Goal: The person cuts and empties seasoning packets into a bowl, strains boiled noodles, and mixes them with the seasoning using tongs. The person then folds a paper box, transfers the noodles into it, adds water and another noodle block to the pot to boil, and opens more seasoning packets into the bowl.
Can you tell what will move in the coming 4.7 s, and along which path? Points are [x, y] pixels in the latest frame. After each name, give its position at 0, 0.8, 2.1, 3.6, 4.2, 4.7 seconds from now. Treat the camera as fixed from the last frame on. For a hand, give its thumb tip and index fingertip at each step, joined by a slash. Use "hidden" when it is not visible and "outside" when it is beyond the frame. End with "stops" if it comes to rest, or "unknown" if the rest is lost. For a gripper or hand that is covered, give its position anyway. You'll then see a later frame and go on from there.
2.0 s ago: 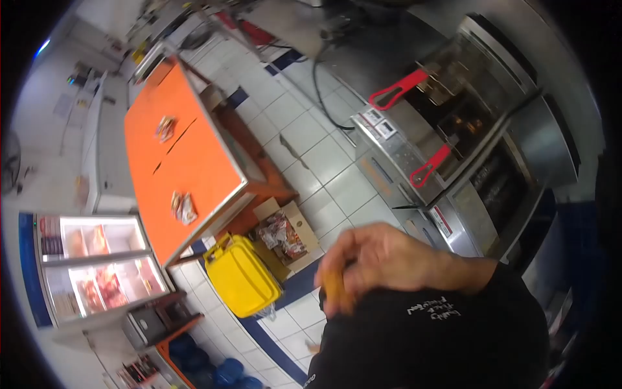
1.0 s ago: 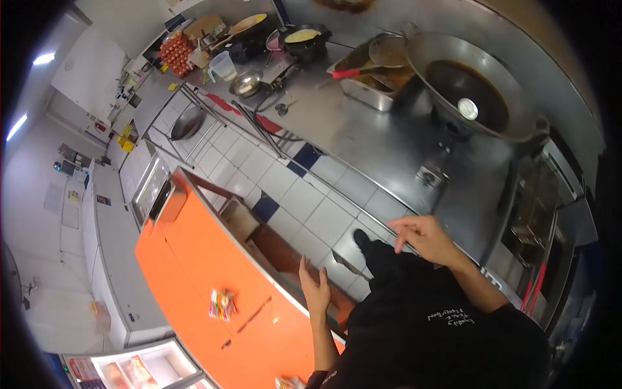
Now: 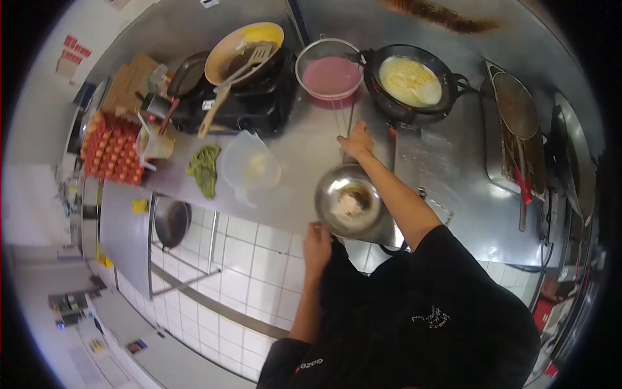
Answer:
fine mesh strainer with wire handle: [329, 69] [315, 71] [439, 67] [433, 50] [443, 52] [440, 56]
left hand: [326, 225]/[323, 224] [295, 226]/[295, 227] [327, 203]/[325, 205] [401, 206]/[402, 212] [395, 205]/[402, 214] [405, 209]/[403, 218]
right hand: [342, 137]/[358, 123] [327, 113]/[335, 125] [462, 119]/[466, 122] [475, 114]/[479, 115] [481, 108]/[483, 105] [482, 112]/[483, 109]

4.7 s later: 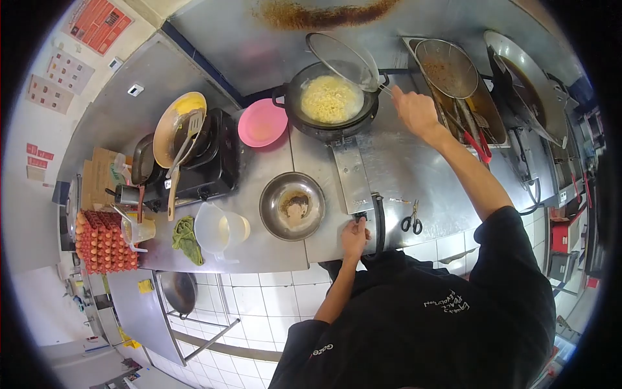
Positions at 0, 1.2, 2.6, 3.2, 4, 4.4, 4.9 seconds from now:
fine mesh strainer with wire handle: [342, 62] [338, 92] [326, 42] [326, 59] [290, 170] [288, 187] [328, 95]
boiled yellow noodles: [328, 99] [319, 103] [322, 47] [327, 58] [293, 180] [294, 213] [297, 216]
left hand: [364, 219]/[365, 226] [329, 263]/[317, 262] [310, 280]/[302, 280] [307, 271]/[302, 270] [284, 230]/[288, 234] [287, 236]/[290, 236] [289, 239]/[290, 236]
right hand: [399, 99]/[400, 96] [357, 133]/[362, 143] [365, 105]/[372, 120] [359, 118]/[367, 131] [353, 210]/[359, 207] [356, 214]/[362, 212] [368, 159]/[369, 170]

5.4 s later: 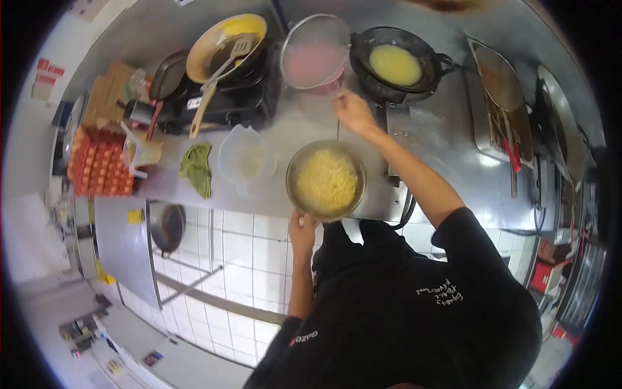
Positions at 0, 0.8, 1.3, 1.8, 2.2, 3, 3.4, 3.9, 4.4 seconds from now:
steel mixing bowl: [326, 181] [403, 199] [481, 211] [491, 209] stops
boiled yellow noodles: [327, 181] [406, 197] [483, 210] [504, 210] [504, 210] [507, 215] [509, 216] [509, 219] [503, 214]
red-handled tongs: [508, 144] [506, 136] [542, 158] [499, 233] [502, 237] [497, 237] [512, 243] [508, 249] [502, 242]
left hand: [308, 214]/[309, 213] [370, 215]/[368, 215] [466, 219]/[462, 221] [478, 219]/[473, 223] stops
right hand: [334, 98]/[336, 99] [506, 147]/[525, 146] [543, 180]/[549, 178] [501, 254]/[505, 248] [508, 258]/[510, 253] [504, 255]/[506, 248] [515, 259]/[520, 252] [512, 268]/[519, 255] [508, 260]/[511, 250]

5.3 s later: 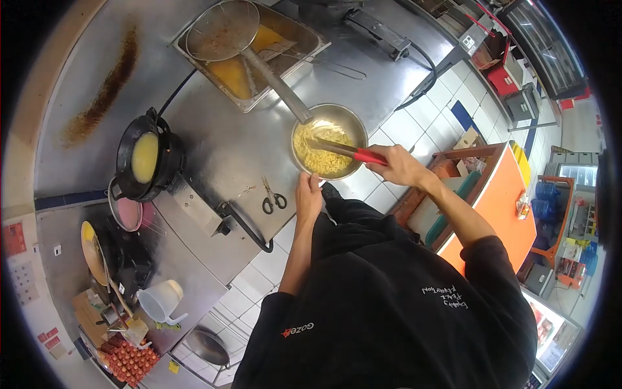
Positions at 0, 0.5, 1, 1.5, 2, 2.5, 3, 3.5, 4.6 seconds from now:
red-handled tongs: [350, 151] [355, 165] [370, 145] [373, 136] [344, 146] [373, 143] [349, 158] [359, 153] [345, 155]
right hand: [370, 164]/[364, 152] [381, 178]/[377, 156] [389, 163]/[391, 138] [396, 154]/[395, 144] [366, 161]/[369, 146] [397, 167]/[399, 155] [368, 171]/[375, 159] [378, 176]/[388, 159] [366, 174]/[374, 161]

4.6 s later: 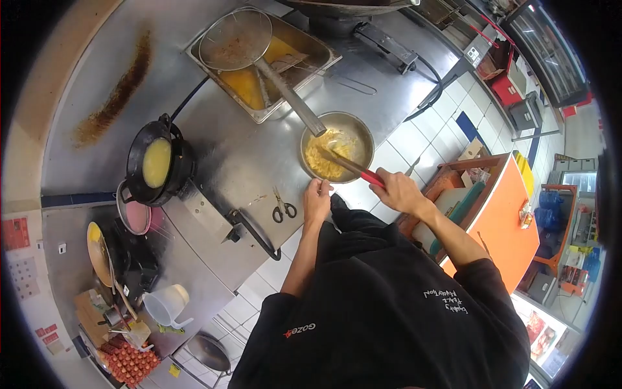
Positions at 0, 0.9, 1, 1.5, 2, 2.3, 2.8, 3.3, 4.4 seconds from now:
steel mixing bowl: [336, 148] [334, 146] [334, 148] [335, 147] [333, 149] [333, 150] [334, 150] [333, 149] [346, 119]
boiled yellow noodles: [329, 156] [328, 154] [328, 158] [339, 142] [327, 159] [323, 155] [331, 156] [328, 141] [328, 141]
red-handled tongs: [355, 167] [352, 167] [361, 169] [384, 172] [363, 176] [357, 178] [368, 173] [382, 169] [309, 74]
left hand: [325, 181]/[328, 188] [324, 181]/[326, 187] [325, 183]/[327, 188] [326, 181]/[328, 188] [323, 183]/[324, 190] [321, 183]/[321, 191] [325, 184]/[325, 192] [324, 182]/[328, 188] [431, 128]/[420, 134]
right hand: [374, 185]/[383, 173] [369, 184]/[372, 173] [381, 187]/[383, 187] [399, 193]/[406, 185] [387, 194]/[391, 184] [380, 193]/[383, 181] [390, 191]/[395, 180] [405, 204]/[410, 187] [491, 109]/[486, 110]

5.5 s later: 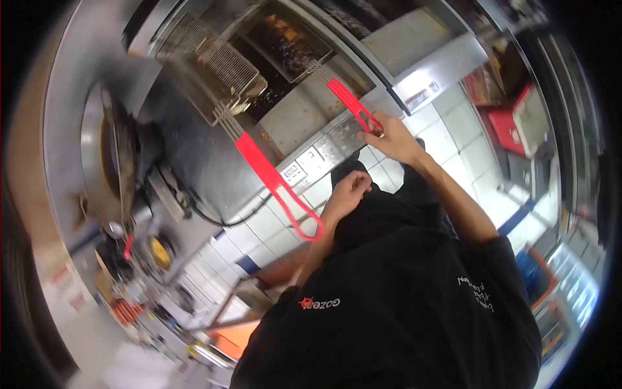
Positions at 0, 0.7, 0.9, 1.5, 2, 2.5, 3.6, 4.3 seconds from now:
fryer basket with red handle: [292, 47] [308, 28] [303, 20] [319, 47] hidden hidden hidden hidden
white and yellow flat paper box: hidden hidden hidden hidden hidden hidden [571, 218] [568, 257]
left hand: [369, 181]/[368, 181] [372, 97]/[372, 107] [384, 106]/[381, 116] [351, 104]/[341, 100] [489, 178]/[480, 173] [505, 188]/[498, 182] [579, 230]/[585, 224] [573, 244]/[580, 228]
right hand: [363, 134]/[374, 132] [505, 173]/[501, 171] [509, 212]/[505, 213] [507, 241]/[503, 247] [577, 248]/[575, 245] [597, 239]/[596, 236] [572, 222]/[568, 219] [570, 263]/[566, 257]

